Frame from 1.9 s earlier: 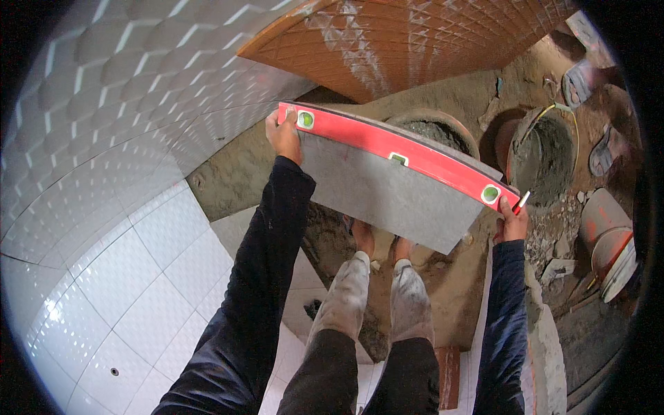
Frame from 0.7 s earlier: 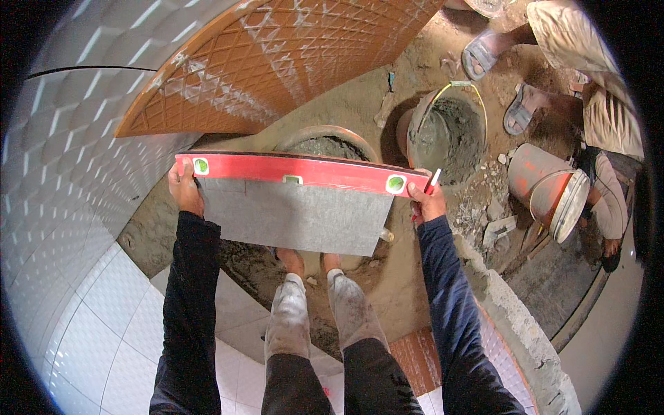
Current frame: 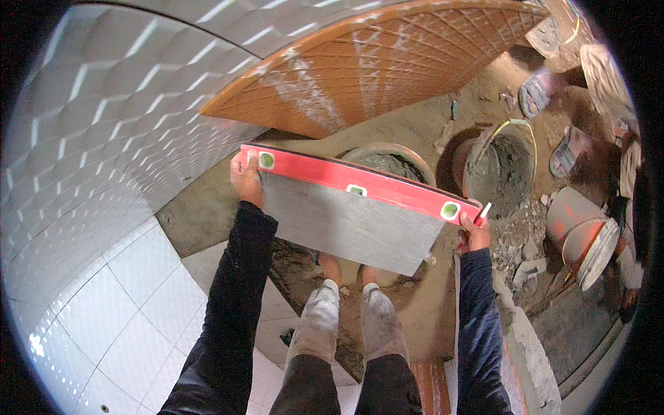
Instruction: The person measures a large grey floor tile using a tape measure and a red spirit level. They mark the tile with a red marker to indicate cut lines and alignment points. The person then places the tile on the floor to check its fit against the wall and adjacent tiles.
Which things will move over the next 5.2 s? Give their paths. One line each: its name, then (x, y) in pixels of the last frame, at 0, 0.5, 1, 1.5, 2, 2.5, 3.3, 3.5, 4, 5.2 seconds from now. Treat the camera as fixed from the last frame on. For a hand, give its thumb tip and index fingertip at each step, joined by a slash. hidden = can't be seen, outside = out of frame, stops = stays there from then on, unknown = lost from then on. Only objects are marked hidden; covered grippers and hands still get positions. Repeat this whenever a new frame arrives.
red spirit level: (359, 182) (360, 181) (360, 181) (359, 180) (357, 179) (359, 181) (360, 180) (361, 181) (363, 180) (375, 181)
red marker with white end: (483, 214) (484, 213) (500, 224) (484, 220) (482, 212) (474, 205) (477, 204) (479, 206) (399, 150) (290, 139)
right hand: (462, 212)/(469, 201) (464, 212)/(469, 203) (486, 217)/(490, 212) (469, 216)/(476, 207) (468, 212)/(474, 198) (460, 215)/(458, 200) (463, 211)/(465, 198) (465, 212)/(468, 200) (394, 147)/(391, 150) (285, 142)/(285, 136)

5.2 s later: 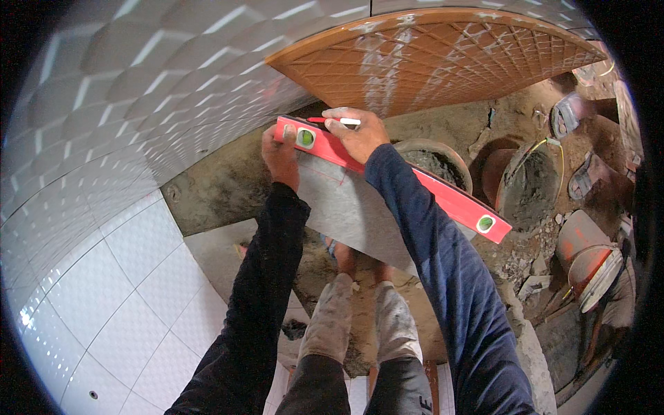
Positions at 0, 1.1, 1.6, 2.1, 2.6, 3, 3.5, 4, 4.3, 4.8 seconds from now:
red spirit level: (415, 178) (400, 177) (401, 177) (398, 176) (398, 176) (397, 175) (411, 179) (360, 273) (265, 311) (204, 314)
red marker with white end: (333, 120) (401, 146) (431, 159) (442, 162) (453, 170) (469, 180) (493, 221) (444, 296) (369, 315) (505, 261)
left hand: (292, 128)/(287, 125) (286, 127)/(284, 125) (288, 128)/(281, 124) (285, 127)/(279, 124) (284, 126)/(277, 123) (282, 126)/(278, 122) (283, 128)/(277, 124) (243, 230)/(246, 226) (272, 298)/(272, 291) (210, 312)/(208, 313)
right hand: (328, 123)/(327, 117) (400, 151)/(397, 145) (429, 163)/(425, 159) (441, 165)/(436, 162) (452, 175)/(449, 171) (469, 182)/(467, 181) (467, 224)/(477, 195) (428, 301)/(438, 275) (355, 328)/(358, 302) (498, 259)/(505, 239)

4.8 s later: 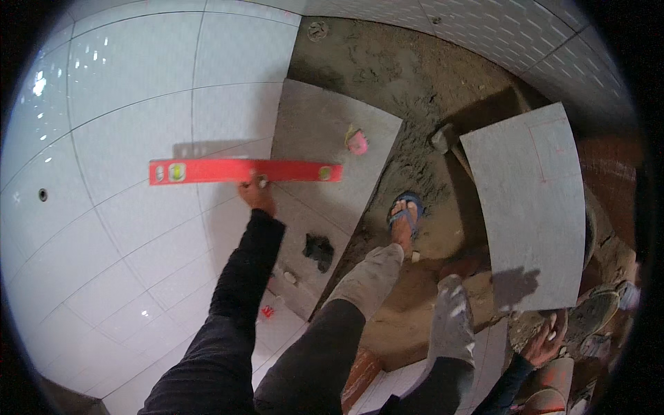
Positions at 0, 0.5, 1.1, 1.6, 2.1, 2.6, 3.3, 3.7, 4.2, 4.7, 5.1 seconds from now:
red spirit level: (249, 170) (235, 177) stops
grey floor tile with red marks: (531, 213) (526, 186) (523, 176) (506, 152) (397, 64) (374, 50) (374, 45) (370, 48) stops
red marker with white end: (551, 335) hidden hidden hidden (484, 93) (440, 65) (439, 56) (434, 52) (439, 53) (439, 54) (434, 44)
left hand: (254, 173)/(248, 173) (226, 181)/(226, 177) (400, 154)/(404, 138) (415, 146)/(426, 133) (307, 95)/(312, 92) (294, 77)/(296, 78) (297, 70)/(297, 72) (299, 72)/(300, 75) (305, 74)/(295, 74) (331, 84)/(332, 84) (331, 80)/(331, 84)
right hand: (549, 329)/(562, 319) (552, 330)/(562, 333) (552, 307)/(552, 293) (578, 249)/(574, 240) (471, 78)/(470, 88) (427, 53)/(433, 64) (427, 45)/(434, 56) (422, 43)/(427, 54) (425, 45)/(430, 54) (428, 45)/(431, 57) (429, 37)/(430, 48)

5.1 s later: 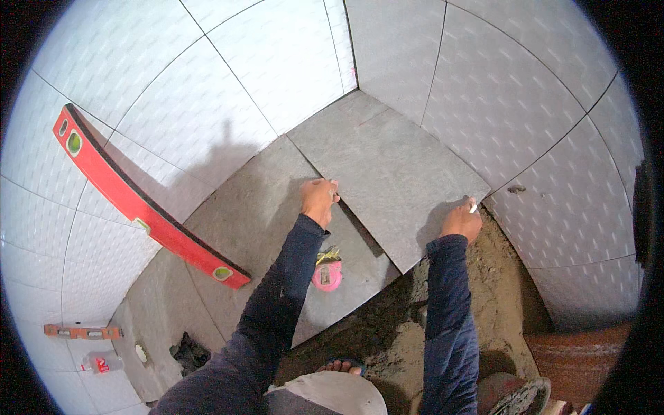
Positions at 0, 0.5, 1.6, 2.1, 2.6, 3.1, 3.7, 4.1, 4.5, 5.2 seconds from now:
red marker with white end: (473, 209) (473, 217) (468, 208) (468, 214) (466, 209) (469, 215) (463, 219) (494, 255) (478, 228) (419, 141)
left hand: (341, 181)/(339, 185) (338, 188)/(334, 187) (331, 181)/(319, 187) (330, 184)/(316, 185) (333, 181)/(322, 181) (336, 183)/(324, 180) (343, 188)/(322, 179) (332, 189)/(313, 181) (331, 191)/(310, 183) (339, 191)/(319, 185)
right hand: (476, 199)/(464, 210) (471, 204)/(460, 217) (446, 209)/(450, 220) (447, 207)/(451, 220) (449, 207)/(452, 221) (452, 209)/(453, 220) (454, 214)/(458, 228) (529, 250)/(500, 251) (483, 226)/(478, 225) (415, 141)/(417, 141)

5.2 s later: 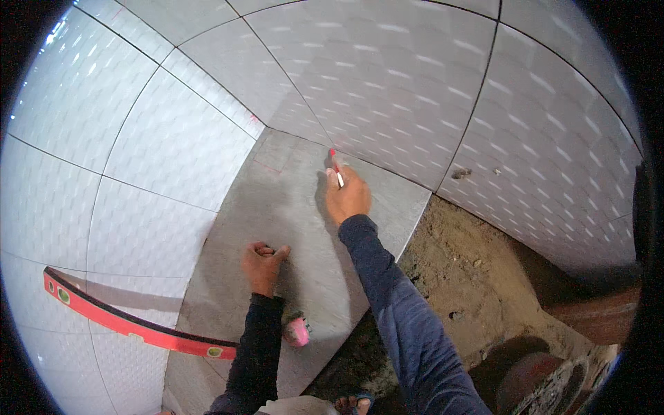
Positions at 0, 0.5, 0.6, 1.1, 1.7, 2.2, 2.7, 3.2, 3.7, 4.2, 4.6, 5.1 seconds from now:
grey floor tile with red marks: (316, 207) (316, 207) (316, 207) (316, 207) (316, 207) (324, 211) (330, 219) (338, 261) (542, 351) (526, 394) (518, 405) (522, 393)
red marker with white end: (337, 169) (333, 169) (333, 170) (346, 172) (436, 248) (400, 266) (407, 300) (487, 403) outside outside outside outside
left hand: (285, 249)/(267, 250) (286, 250)/(267, 248) (286, 250)/(267, 249) (286, 249)/(268, 249) (287, 247)/(267, 247) (275, 237)/(259, 237) (266, 247)/(257, 241) (205, 295)/(227, 268) (462, 387)/(480, 350) (554, 351)/(547, 347) (553, 363)/(538, 371) (553, 354)/(540, 342)
right hand: (331, 172)/(337, 168) (328, 172)/(335, 165) (328, 173)/(335, 165) (340, 173)/(346, 163) (425, 236)/(420, 248) (383, 244)/(396, 254) (378, 287)/(395, 292) (450, 414)/(451, 401) outside outside outside outside

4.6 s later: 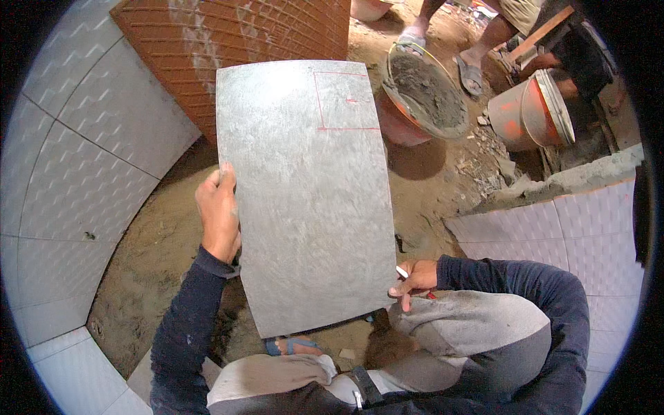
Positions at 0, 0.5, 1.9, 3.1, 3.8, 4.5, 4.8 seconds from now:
red spirit level: outside outside hidden (388, 202) (379, 206) (387, 183) (391, 182)
grey floor tile with red marks: (309, 192) (284, 190) (332, 178) stops
red marker with white end: (406, 276) (401, 258) (426, 259) (401, 301) (407, 292) stops
left hand: (229, 164)/(240, 179) (230, 160)/(222, 174) unknown
right hand: (391, 293)/(395, 294) (397, 277)/(404, 282) (410, 285)/(392, 271) (397, 322)/(393, 317) (399, 316)/(398, 313) (392, 320)/(390, 312) (395, 319)/(393, 310)

